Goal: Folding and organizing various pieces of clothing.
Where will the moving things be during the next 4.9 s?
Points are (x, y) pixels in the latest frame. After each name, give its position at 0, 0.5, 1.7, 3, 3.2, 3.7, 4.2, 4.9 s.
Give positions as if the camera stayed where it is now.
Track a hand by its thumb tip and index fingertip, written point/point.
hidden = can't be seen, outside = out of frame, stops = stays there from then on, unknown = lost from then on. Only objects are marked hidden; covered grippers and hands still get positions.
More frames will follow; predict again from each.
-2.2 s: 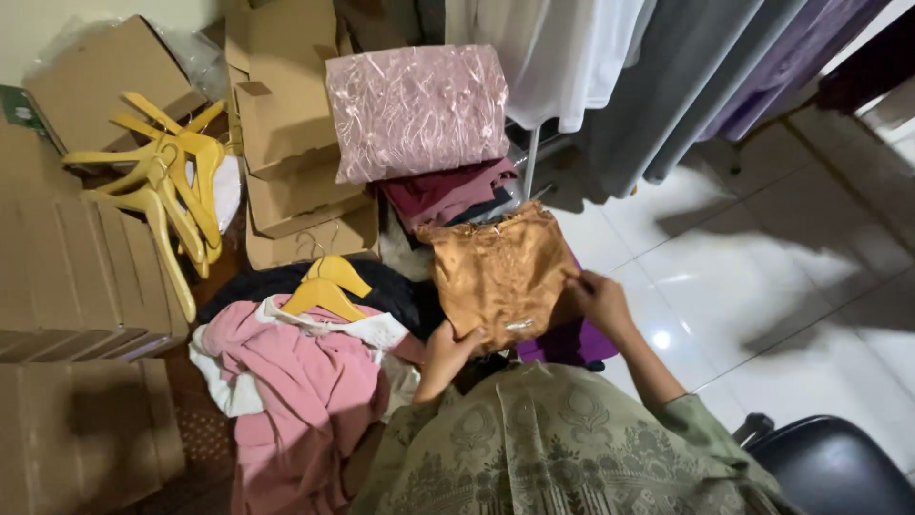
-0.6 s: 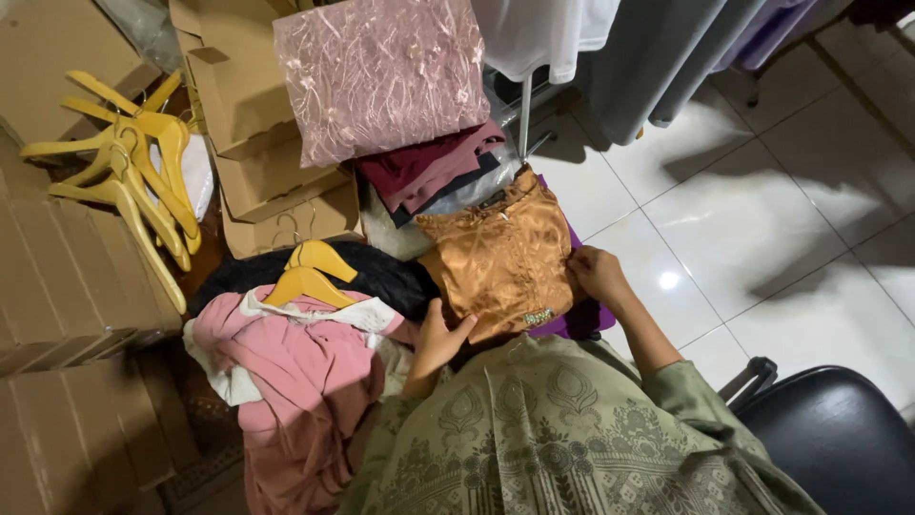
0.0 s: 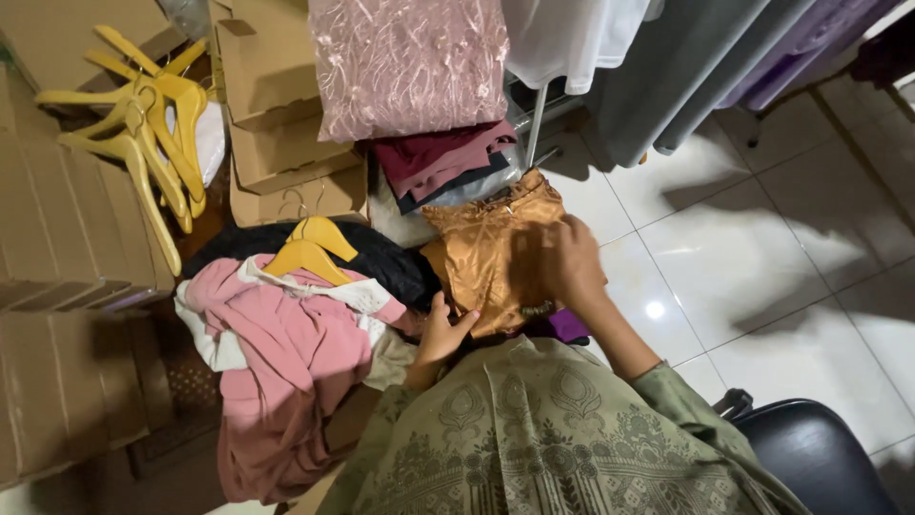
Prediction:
gold satin garment: (493, 257) (500, 253) (451, 245) stops
pink dress with white sleeves: (286, 358) (286, 358) (246, 343) (219, 358) (219, 351) (232, 348) (227, 351) (246, 342)
left hand: (476, 312)/(445, 289) (480, 330)/(463, 306) (320, 351)/(310, 329) (305, 347)/(304, 327) (306, 349)/(301, 328) (322, 344)/(311, 322) (320, 338)/(307, 317) (260, 347)/(247, 337)
right hand: (547, 242)/(554, 226) (480, 275)/(475, 234) (296, 279)/(297, 270) (263, 364)/(261, 344) (259, 367)/(254, 346) (276, 355)/(271, 335) (290, 336)/(286, 328) (294, 252)/(297, 253)

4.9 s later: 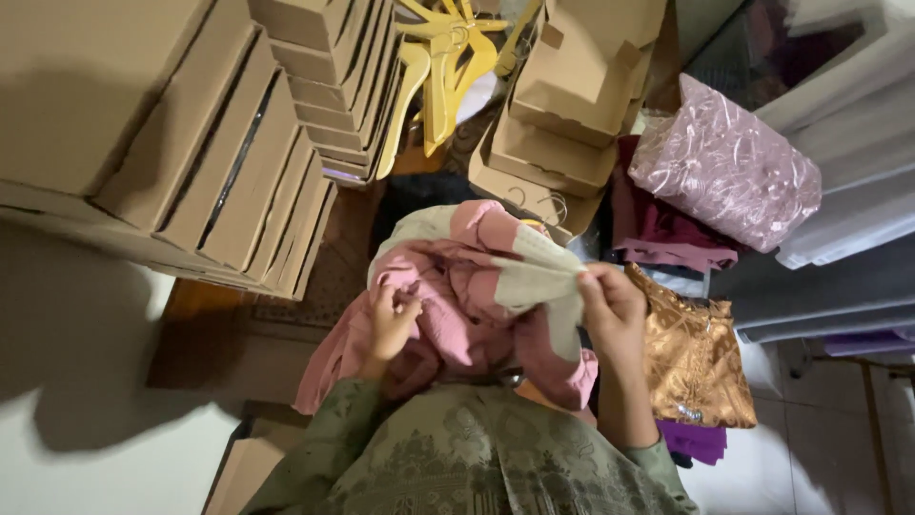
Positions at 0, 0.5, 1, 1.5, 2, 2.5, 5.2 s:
pink dress with white sleeves: (457, 300) (451, 286) (462, 285) (445, 285) (450, 298) (467, 305) (467, 282)
yellow wooden hanger: hidden hidden hidden hidden (547, 290) (745, 348) hidden
left hand: (418, 300)/(413, 286) (461, 321)/(463, 304) (480, 352)/(487, 337) (484, 339)/(481, 301) (412, 238)/(410, 232) (424, 243)/(419, 229) unknown
right hand: (584, 276)/(577, 276) (511, 296)/(522, 285) (514, 337)/(531, 322) (504, 304)/(512, 281) (553, 332)/(554, 318) (668, 321)/(650, 335) (541, 283)/(541, 271)

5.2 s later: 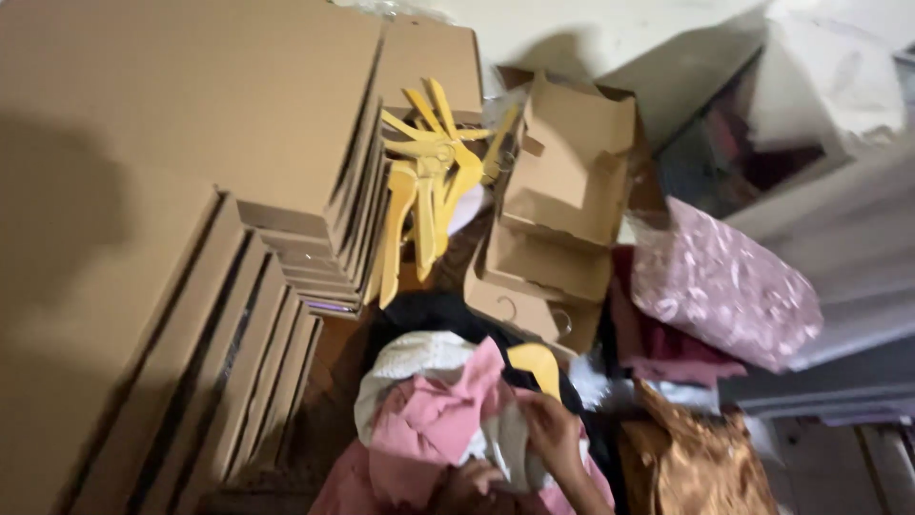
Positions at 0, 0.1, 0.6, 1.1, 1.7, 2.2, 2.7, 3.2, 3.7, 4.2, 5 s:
pink dress with white sleeves: (443, 422) (435, 428) (441, 450) (431, 453) (433, 445) (466, 461) (462, 479) (460, 482) (460, 474) (464, 473) (450, 464)
right hand: (524, 412)/(523, 398) (533, 452)/(531, 440) (464, 485)/(496, 436) (474, 445)/(485, 422) (476, 458)/(499, 435) (459, 461)/(459, 445) (461, 470)/(461, 460) (457, 479)/(458, 464) (454, 488)/(451, 480) (460, 483)/(461, 478) (474, 483)/(474, 478)

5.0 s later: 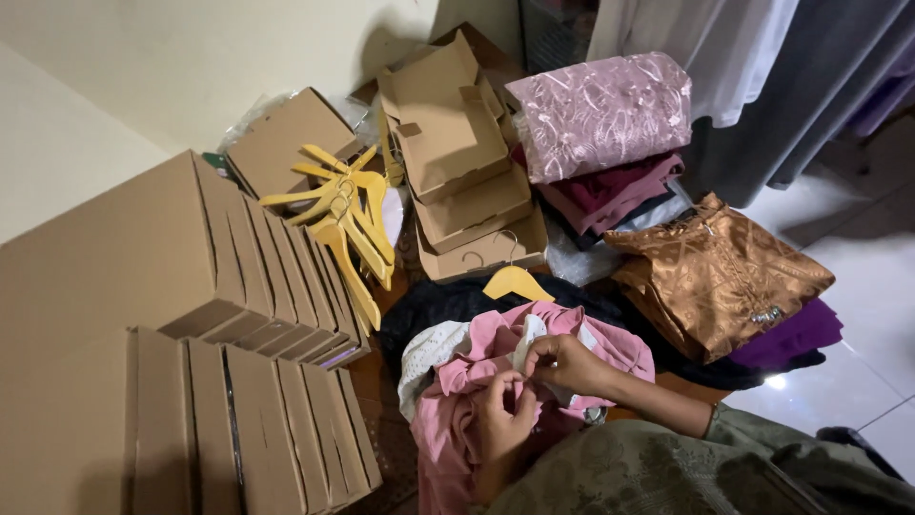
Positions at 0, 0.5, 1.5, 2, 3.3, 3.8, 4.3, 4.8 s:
pink dress with white sleeves: (508, 379) (507, 374) (503, 378) (504, 380) (496, 384) (488, 389) (484, 386) (478, 398)
left hand: (530, 389)/(522, 378) (530, 382)/(522, 381) (527, 377)/(520, 374) (532, 387)/(514, 365) (515, 385)/(497, 370) (518, 381)/(514, 376) (513, 400)/(499, 388) (503, 395)/(494, 385)
right hand: (536, 380)/(532, 376) (537, 373)/(535, 371) (535, 382)/(527, 374) (532, 370)/(526, 368) (524, 364)/(520, 355) (520, 336)/(520, 329) (516, 309)/(513, 301) (535, 386)/(506, 342)

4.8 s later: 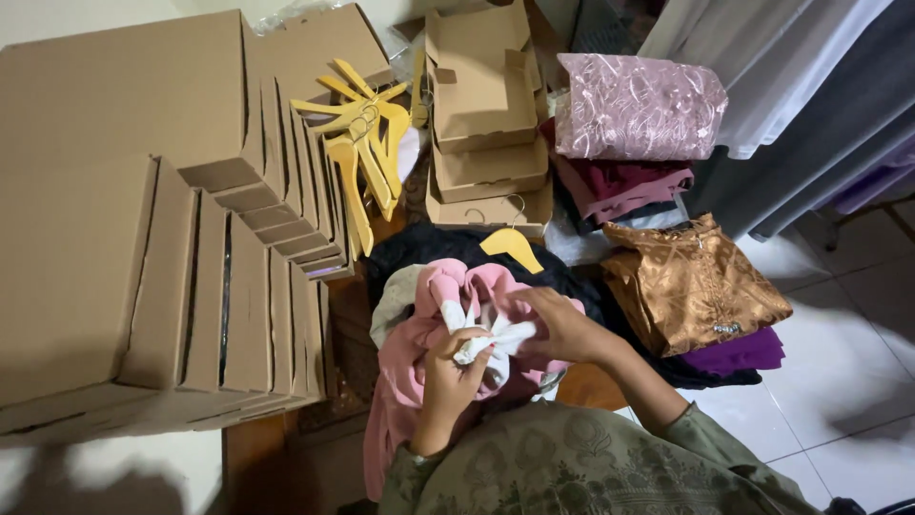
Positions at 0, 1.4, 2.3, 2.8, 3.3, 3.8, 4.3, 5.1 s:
pink dress with white sleeves: (465, 343) (459, 343) (652, 425) (692, 401) (773, 318) (664, 203) (606, 301) (512, 297)
left hand: (491, 346)/(485, 336) (426, 427)/(385, 370) outside/(538, 451) outside/(591, 475) (629, 458)/(607, 371) (562, 316)/(542, 236) (578, 372)/(532, 273) (479, 417)/(449, 385)
right hand: (521, 348)/(506, 301) (508, 395)/(495, 353) (687, 395)/(671, 359) (755, 475)/(756, 429) outside outside/(908, 125) (576, 241)/(571, 229) (510, 100)/(497, 80)

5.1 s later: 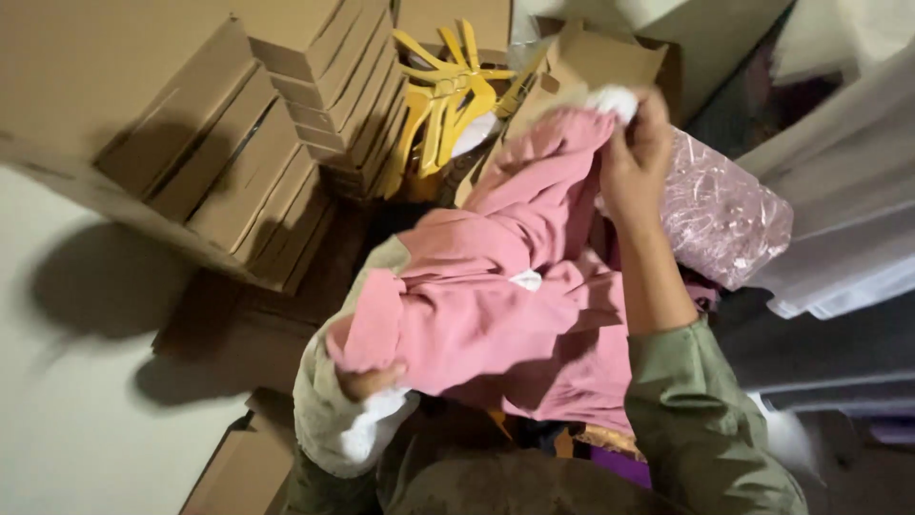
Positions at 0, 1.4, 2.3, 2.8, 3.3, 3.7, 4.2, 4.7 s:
pink dress with white sleeves: (493, 293) (478, 227) (488, 293) (524, 289) (518, 293) (508, 288) (506, 290) (499, 292)
left hand: (401, 376)/(392, 333) (307, 341)/(299, 312) (412, 322)/(429, 308) (368, 273)/(395, 265) (398, 256)/(408, 243) (394, 287)/(395, 274) (423, 293)/(440, 289) (373, 280)/(384, 276)
right hand: (605, 121)/(604, 94) (600, 226)/(606, 224) (466, 366)/(462, 334) (567, 360)/(592, 322) (526, 345)/(534, 321) (575, 316)/(571, 309) (615, 328)/(615, 328) (508, 321)/(507, 299)

